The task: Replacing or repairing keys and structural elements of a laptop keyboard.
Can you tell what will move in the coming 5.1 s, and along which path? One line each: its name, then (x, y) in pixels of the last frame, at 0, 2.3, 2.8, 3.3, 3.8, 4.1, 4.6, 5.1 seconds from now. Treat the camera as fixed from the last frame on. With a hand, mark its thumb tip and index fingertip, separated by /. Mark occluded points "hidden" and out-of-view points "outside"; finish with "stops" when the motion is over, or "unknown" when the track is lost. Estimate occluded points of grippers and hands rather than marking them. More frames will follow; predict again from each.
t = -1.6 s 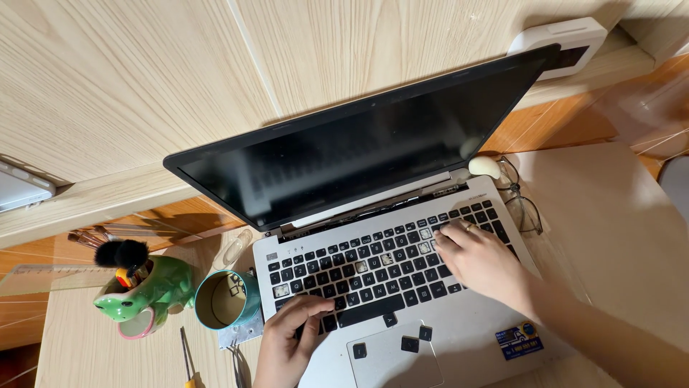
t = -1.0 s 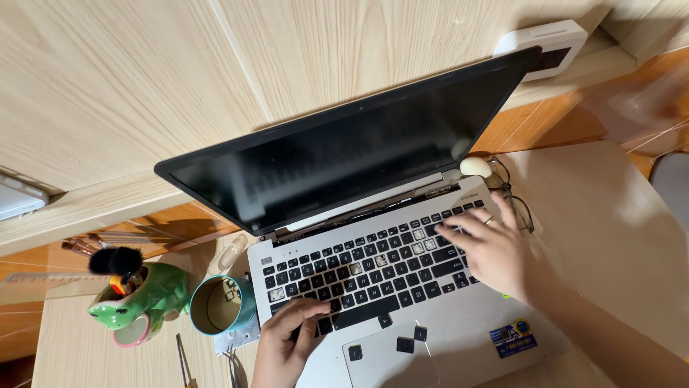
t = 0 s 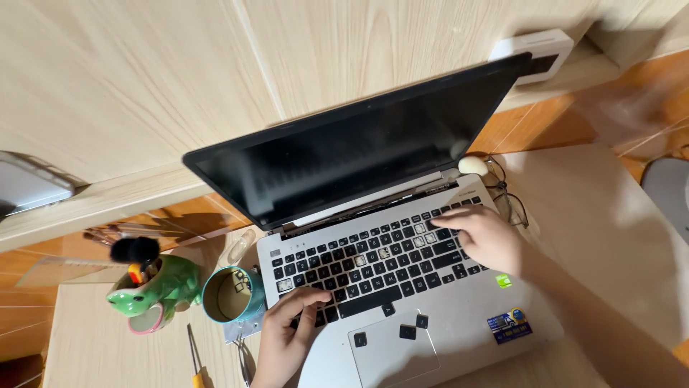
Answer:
black keycap: (388, 309) hidden hidden hidden hidden hidden hidden (367, 360)
black plastic key hinge frame: hidden hidden hidden hidden (386, 329) (386, 329) (370, 336) (393, 363)
left hand: (313, 306)/(325, 297) (424, 349)/(428, 334) (393, 324)/(401, 317) (388, 330)/(389, 318) (350, 335)/(354, 337) (348, 326)/(346, 317) (355, 324)/(354, 318) (356, 369)/(360, 361)

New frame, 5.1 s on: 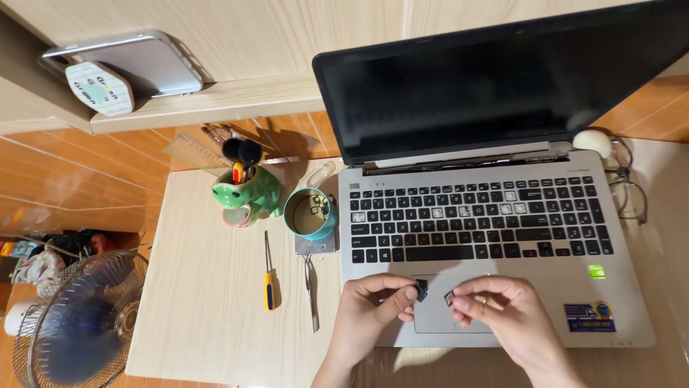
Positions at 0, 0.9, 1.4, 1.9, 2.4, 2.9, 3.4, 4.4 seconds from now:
black keycap: (420, 291) (400, 281) (390, 275) stops
black plastic key hinge frame: (449, 297) (413, 280) (414, 264) (421, 260) (429, 264) (440, 262) (462, 299) (499, 326)
small black plastic key hinge clip: hidden hidden hidden hidden hidden hidden (452, 299) (498, 326)
left hand: (412, 292)/(416, 288) (411, 288)/(413, 284) (310, 209)/(309, 205) (304, 205)/(307, 207) (304, 205)/(305, 209) (309, 215)/(310, 212) (441, 304)/(443, 292) (484, 328)/(484, 325)
right hand: (463, 303)/(457, 293) (427, 290)/(423, 269) (435, 266)/(428, 259) (441, 264)/(434, 256) (449, 267)/(442, 259) (461, 262)/(450, 254) (479, 296)/(470, 294) (512, 329)/(497, 329)

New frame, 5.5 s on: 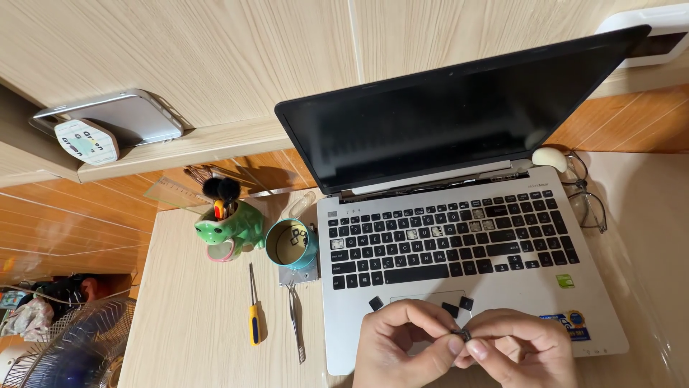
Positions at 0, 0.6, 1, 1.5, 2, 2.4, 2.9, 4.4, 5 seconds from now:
black plastic key hinge frame: (464, 336) (459, 332) (459, 325) (452, 309) (454, 308) (444, 311) (445, 313) (447, 305) (446, 313)
small black plastic key hinge clip: (460, 335) (455, 331) (456, 324) (449, 308) (451, 308) (442, 310) (443, 313) (444, 305) (443, 313)
left hand: (457, 344)/(446, 339) (445, 336)/(449, 320) (445, 329)/(451, 314) (443, 311)/(439, 301) (446, 318)/(442, 311) (435, 321)/(426, 321) (441, 322)/(430, 323) (438, 312)/(437, 301) (436, 323)/(430, 316)
right hand: (473, 341)/(471, 333) (472, 341)/(466, 334) (471, 334)/(459, 324) (465, 319)/(459, 304) (464, 316)/(463, 310) (454, 323)/(456, 308) (456, 321)/(462, 326) (458, 314)/(457, 306) (454, 328)/(451, 314)

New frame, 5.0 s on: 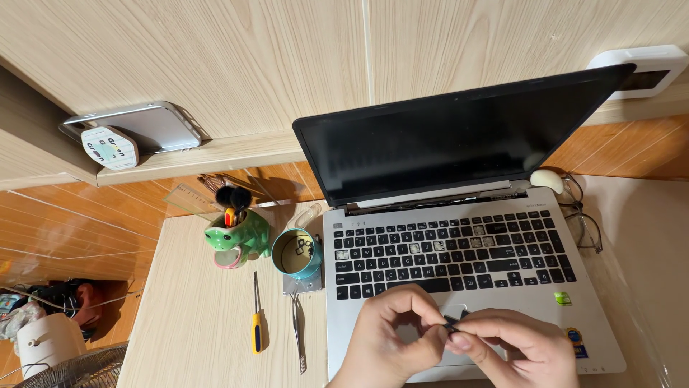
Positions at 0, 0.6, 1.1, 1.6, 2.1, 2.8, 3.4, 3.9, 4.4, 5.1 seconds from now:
black plastic key hinge frame: (451, 328) (460, 326) (463, 324) (462, 327) (466, 330) (454, 342) (462, 340) (469, 342) (475, 356) (474, 360)
small black plastic key hinge clip: (449, 328) (458, 326) (460, 324) (460, 327) (464, 330) (452, 342) (460, 340) (467, 342) (471, 355) (472, 359)
left hand: (442, 337)/(437, 329) (445, 328)/(451, 323) (455, 329)/(456, 326) (453, 333)/(451, 329) (455, 336)/(450, 329) (445, 352)/(435, 348) (452, 349)/(443, 344) (461, 354)/(450, 352) (461, 358)/(456, 358) (463, 364)/(457, 363)
right hand: (459, 343)/(456, 329) (469, 333)/(466, 328) (471, 328)/(471, 323) (470, 335)/(472, 326) (473, 336)/(479, 324) (472, 351)/(463, 340) (480, 351)/(477, 347) (474, 350)/(493, 354) (491, 355)/(482, 353) (488, 362)/(479, 357)

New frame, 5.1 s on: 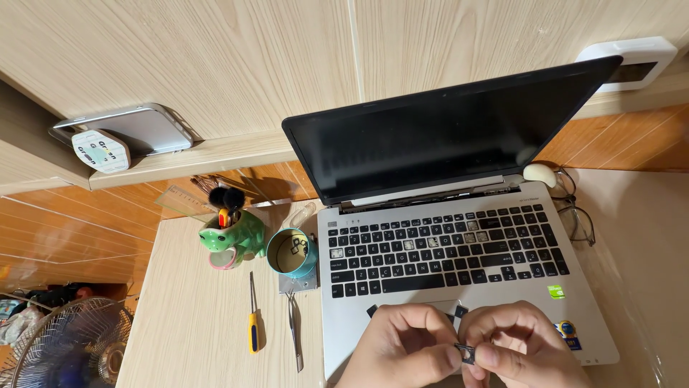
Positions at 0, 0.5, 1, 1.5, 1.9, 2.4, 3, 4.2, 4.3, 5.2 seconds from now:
black plastic key hinge frame: (467, 354) (468, 343) (468, 337) (467, 339) (471, 337) (468, 328) (467, 334) (463, 342) (465, 342) (456, 342)
small black plastic key hinge clip: (465, 352) (466, 343) (465, 337) (464, 339) (469, 337) (466, 328) (465, 334) (461, 342) (464, 342) (456, 342)
left hand: (455, 357)/(449, 357) (460, 352)/(452, 350) (455, 348)/(451, 339) (460, 347)/(441, 344) (458, 340)/(459, 334) (465, 343)/(458, 332) (458, 344)/(454, 339) (452, 348)/(457, 336) (455, 350)/(457, 340) (441, 341)/(444, 326)
right hand: (482, 355)/(473, 350) (473, 348)/(474, 334) (476, 342)/(478, 332) (475, 344)/(476, 332) (480, 339)/(479, 331) (475, 335)/(477, 320) (473, 343)/(471, 335) (473, 348)/(474, 339) (475, 348)/(472, 338) (468, 346)/(470, 342)

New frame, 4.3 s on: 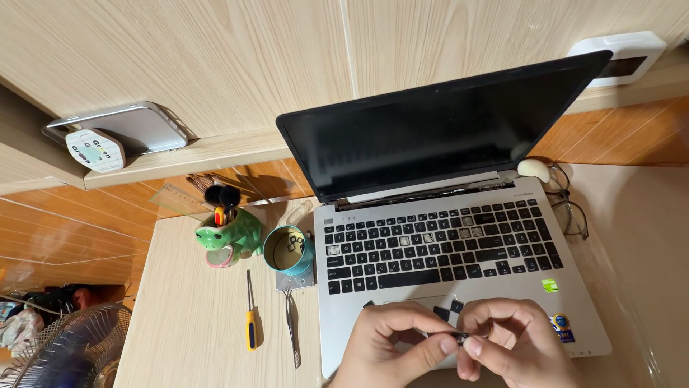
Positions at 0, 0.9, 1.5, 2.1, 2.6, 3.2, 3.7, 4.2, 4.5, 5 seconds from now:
black keycap: (368, 305) (368, 305) (368, 305) (368, 305) (368, 305) (368, 305) (386, 297) (416, 306) (452, 318) (464, 362)
black plastic key hinge frame: (461, 337) (452, 338) (419, 328) (337, 319) (343, 321) (338, 325) (333, 325) (375, 328) (418, 343) (447, 362)
small black plastic key hinge clip: (460, 337) (452, 338) (419, 328) (337, 319) (343, 321) (338, 325) (333, 325) (375, 328) (418, 343) (447, 362)
left hand: (450, 345)/(452, 336) (436, 336)/(439, 322) (414, 336)/(418, 322) (334, 324)/(338, 311) (339, 325)/(343, 314) (334, 328)/(338, 317) (327, 329)/(332, 318) (369, 331)/(373, 321) (411, 347)/(416, 337) (447, 369)/(451, 354)
right hand: (471, 343)/(468, 333) (464, 342)/(465, 337) (463, 342)/(449, 342) (451, 327)/(451, 293) (457, 320)/(455, 299) (378, 328)/(375, 299) (397, 293)/(395, 302) (434, 307)/(423, 306) (462, 337)/(457, 314) (468, 375)/(458, 337)

